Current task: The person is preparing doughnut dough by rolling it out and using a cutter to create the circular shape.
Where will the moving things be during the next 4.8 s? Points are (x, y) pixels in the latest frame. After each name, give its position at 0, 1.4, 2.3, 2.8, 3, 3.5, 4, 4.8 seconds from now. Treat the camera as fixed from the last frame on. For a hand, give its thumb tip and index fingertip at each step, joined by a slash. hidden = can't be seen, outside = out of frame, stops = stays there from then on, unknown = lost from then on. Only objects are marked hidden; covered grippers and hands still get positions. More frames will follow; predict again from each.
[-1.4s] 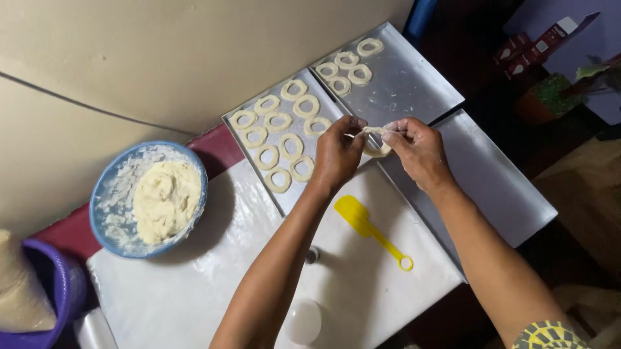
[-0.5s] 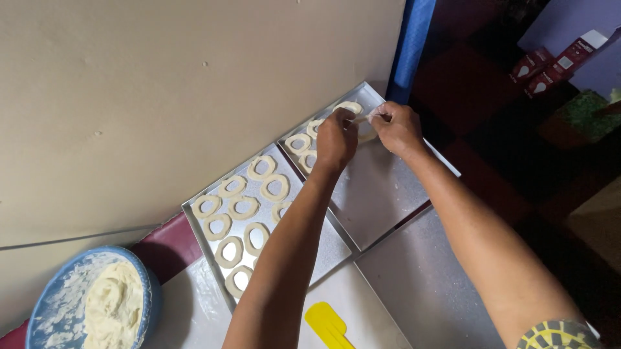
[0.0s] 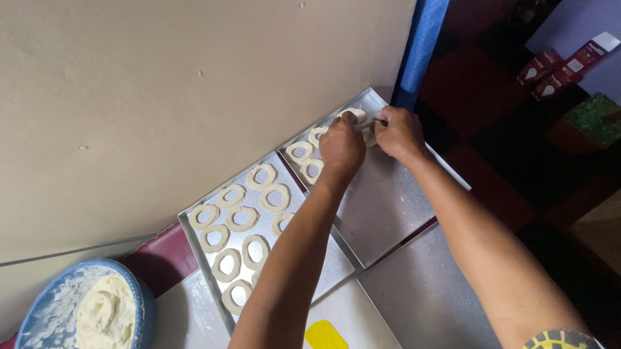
dough ring: (369, 134) (372, 144) (333, 131) stops
small piece of dough: hidden hidden hidden hidden outside outside outside (124, 301)
left hand: (356, 132)/(354, 120) (361, 158)/(363, 138) (243, 299)/(246, 276) outside outside outside outside (140, 316)/(130, 289)
right hand: (376, 124)/(377, 119) (383, 146)/(387, 130) (364, 184)/(369, 186) outside outside outside (129, 312)/(104, 307) (137, 301)/(129, 284)

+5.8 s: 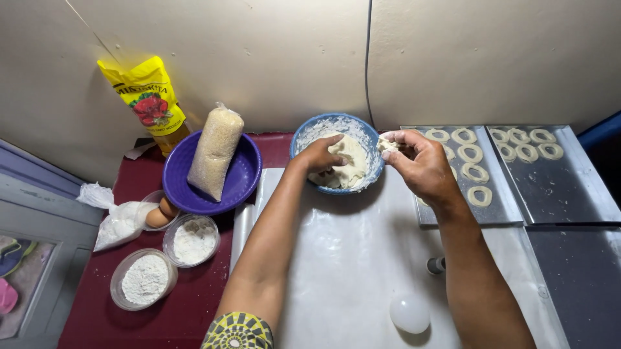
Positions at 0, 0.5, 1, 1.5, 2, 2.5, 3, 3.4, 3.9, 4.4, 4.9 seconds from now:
small piece of dough: (389, 146) (322, 274) (298, 298) (319, 318) (314, 309) (308, 300) (305, 297) (306, 306) (313, 310) (318, 307) (316, 305)
left hand: (345, 166)/(343, 136) (316, 247)/(335, 257) (295, 267)/(303, 284) (311, 290)/(341, 277) (299, 288)/(328, 264) (299, 274)/(323, 261) (326, 292)/(329, 282) (331, 297)/(331, 296) (313, 278)/(321, 304) (321, 281)/(330, 293) (316, 278)/(326, 291)
right hand: (382, 156)/(380, 144) (317, 278)/(316, 266) (360, 318)/(356, 304) (309, 286)/(316, 249) (303, 278)/(316, 241) (300, 309)/(307, 266) (357, 293)/(348, 256) (348, 308)/(351, 259) (348, 312)/(352, 263) (315, 328)/(326, 282) (346, 304)/(349, 268)

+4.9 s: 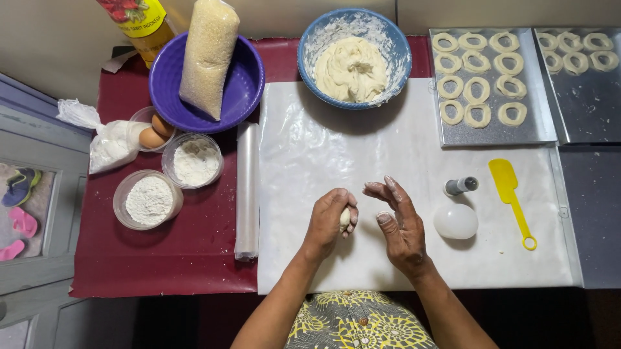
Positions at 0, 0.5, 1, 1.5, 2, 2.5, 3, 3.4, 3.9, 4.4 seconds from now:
small piece of dough: (344, 217) (352, 220) (346, 214) (349, 218) (341, 220) (334, 223) (327, 225) (334, 220) (333, 215) (342, 219)
left hand: (344, 191)/(354, 204) (348, 189)/(368, 207) (361, 196)/(358, 205) (346, 188)/(358, 206) (356, 202)/(373, 182) (344, 210)/(359, 191) (306, 204)/(332, 198) (317, 199)/(341, 193) (328, 200)/(335, 179) (317, 176)/(330, 152)
right hand: (380, 215)/(384, 179) (355, 233)/(370, 190) (363, 227)/(378, 182) (352, 232)/(369, 186) (352, 194)/(357, 156) (353, 203)/(356, 175) (377, 187)/(378, 179) (360, 200)/(357, 200) (352, 224)/(347, 206) (341, 231)/(351, 188)

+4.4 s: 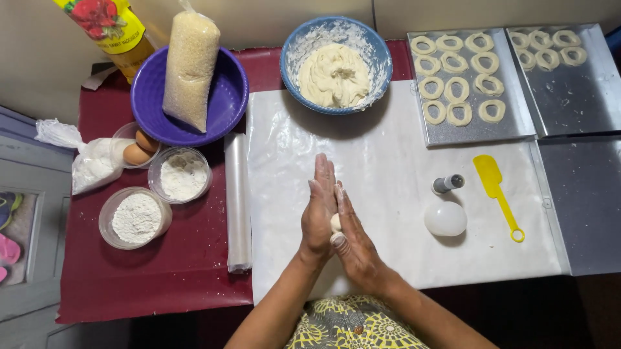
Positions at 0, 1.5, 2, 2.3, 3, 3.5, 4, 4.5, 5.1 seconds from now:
small piece of dough: (337, 223) (358, 217) (345, 227) (339, 233) (357, 220) (350, 212) (348, 220) (355, 223) (349, 227)
left hand: (310, 182)/(322, 157) (334, 196)/(362, 183) (335, 205)/(358, 196) (304, 193)/(317, 175) (344, 205)/(356, 217) (350, 211)/(352, 207) (341, 210)/(347, 211) (345, 216)/(342, 208) (334, 210)/(341, 217)
right hand: (337, 235)/(344, 192) (380, 188)/(357, 160) (341, 221)/(345, 183) (337, 248)/(339, 209) (358, 225)/(356, 216) (377, 207)/(366, 194) (359, 234)/(355, 225) (366, 219)/(360, 213) (355, 225)/(350, 222)

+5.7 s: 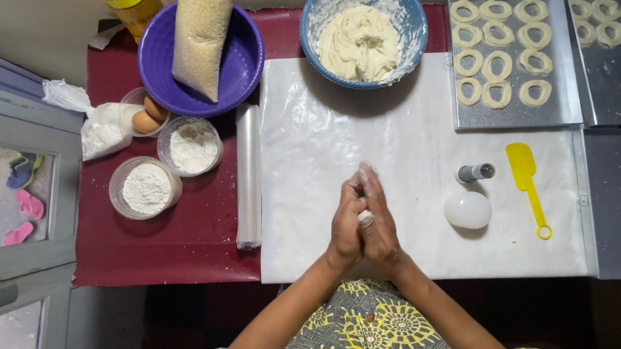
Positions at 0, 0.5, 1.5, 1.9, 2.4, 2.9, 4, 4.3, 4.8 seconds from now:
small piece of dough: hidden hidden hidden hidden hidden (350, 220) (348, 191) (353, 195) (357, 190)
translucent plastic rolling pin: (248, 176) (248, 176) (248, 176) (248, 176) (248, 176) (248, 176) (239, 186) (296, 184) (313, 174)
left hand: (360, 198)/(375, 185) (343, 192)/(354, 169) (327, 174)/(347, 157) (343, 194)/(373, 183) (342, 194)/(368, 181) (305, 182)/(334, 166) (250, 219)/(221, 196) (285, 224)/(268, 193) (301, 203)/(293, 172)
right hand: (367, 216)/(366, 172) (358, 209)/(362, 173) (329, 250)/(335, 192) (337, 257)/(336, 198) (352, 208)/(358, 172) (351, 234)/(347, 203) (344, 191)/(353, 188) (360, 197)/(360, 191) (368, 199)/(367, 179)

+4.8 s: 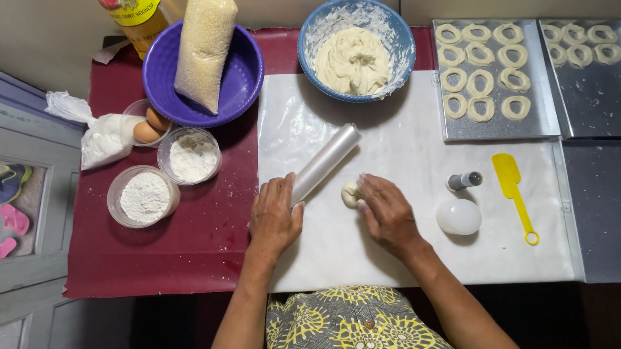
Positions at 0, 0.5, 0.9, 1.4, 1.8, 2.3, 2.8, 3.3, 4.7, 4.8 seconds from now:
translucent plastic rolling pin: (309, 177) (326, 180) (342, 182) (344, 182) (345, 196) (343, 198) (343, 176) (344, 163) (350, 147) (348, 143)
left hand: (297, 207)/(289, 176) (308, 208)/(306, 176) (329, 200)/(337, 171) (337, 164)/(314, 136) (338, 198)/(320, 165) (337, 199)/(320, 166) (338, 169)/(324, 141) (337, 149)/(324, 124) (335, 168)/(329, 139) (335, 164)/(327, 138)
right hand: (362, 202)/(361, 182) (373, 197)/(364, 189) (361, 142)/(361, 138) (356, 157)/(375, 130) (355, 187)/(383, 156) (354, 186)/(378, 153) (361, 157)/(376, 131) (349, 183)/(356, 132) (359, 107)/(372, 121) (366, 114)/(376, 127)

